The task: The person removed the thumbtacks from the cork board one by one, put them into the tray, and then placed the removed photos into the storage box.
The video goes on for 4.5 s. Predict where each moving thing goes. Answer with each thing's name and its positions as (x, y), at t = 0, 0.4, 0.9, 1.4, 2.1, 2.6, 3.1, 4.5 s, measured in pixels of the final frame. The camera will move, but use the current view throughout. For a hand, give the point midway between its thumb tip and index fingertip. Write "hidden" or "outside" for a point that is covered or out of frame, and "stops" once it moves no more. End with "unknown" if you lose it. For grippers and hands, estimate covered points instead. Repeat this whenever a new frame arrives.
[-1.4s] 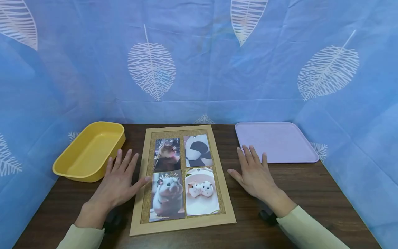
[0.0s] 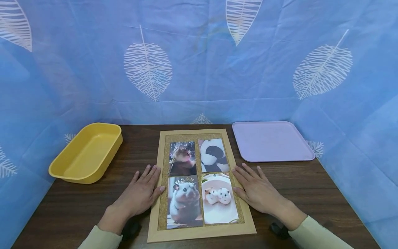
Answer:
lavender plastic tray: (272, 140) (272, 140) (272, 140) (272, 144) (271, 150) stops
yellow plastic storage box: (88, 154) (88, 154) (88, 154) (88, 154) (88, 154) (88, 154) (88, 154) (93, 174)
right hand: (238, 179) (239, 178) (256, 163) (257, 170) (254, 177) (217, 165) (165, 166) (152, 184)

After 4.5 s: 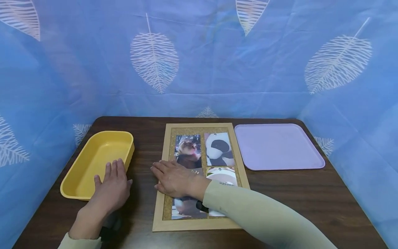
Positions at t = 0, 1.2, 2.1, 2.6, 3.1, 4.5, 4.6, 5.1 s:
left hand: (131, 172) (143, 169) (188, 154) stops
right hand: (158, 177) (160, 180) (202, 150) (204, 140) (194, 133) (187, 136) stops

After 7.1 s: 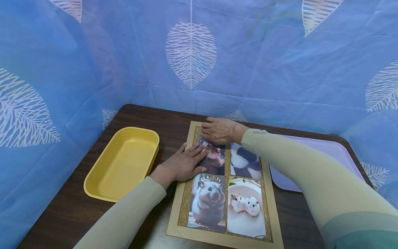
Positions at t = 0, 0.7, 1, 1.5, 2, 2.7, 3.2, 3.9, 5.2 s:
right hand: (213, 138) (212, 138) (212, 138) (211, 138) (212, 135) (234, 132) (265, 130) (296, 146) (290, 155)

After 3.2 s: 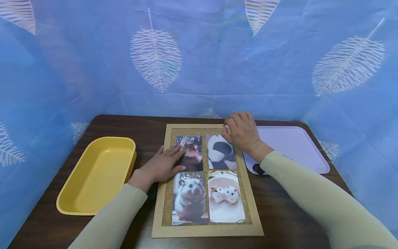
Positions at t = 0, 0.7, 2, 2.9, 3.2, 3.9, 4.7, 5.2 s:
right hand: (232, 123) (261, 135) (258, 144) (245, 140) (231, 149) (207, 160) (205, 163) (205, 163)

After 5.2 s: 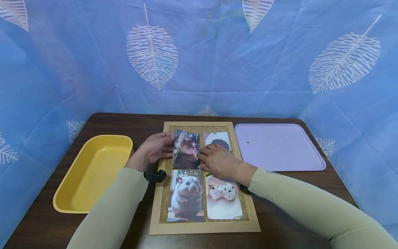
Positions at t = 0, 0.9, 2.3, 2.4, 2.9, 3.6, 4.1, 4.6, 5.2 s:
dark photo of a brown hamster: (187, 149) (186, 149) (172, 138) (168, 138) (139, 142) (98, 162) (103, 167) (106, 167) (107, 166)
left hand: (180, 137) (182, 143) (166, 132) (163, 132) (134, 135) (94, 151) (102, 158) stops
right hand: (202, 161) (202, 160) (227, 163) (228, 163) (232, 166) stops

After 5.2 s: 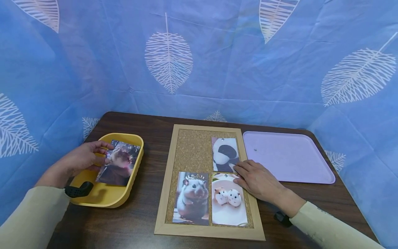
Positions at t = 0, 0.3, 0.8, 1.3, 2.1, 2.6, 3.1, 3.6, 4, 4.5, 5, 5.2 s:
left hand: (116, 155) (117, 155) (111, 155) (130, 144) (214, 148) (225, 155) (225, 158) unknown
right hand: (239, 173) (239, 173) (239, 173) (241, 171) (241, 168) (242, 169) (242, 169) (243, 168) (249, 154) (236, 136) (230, 139) (228, 139)

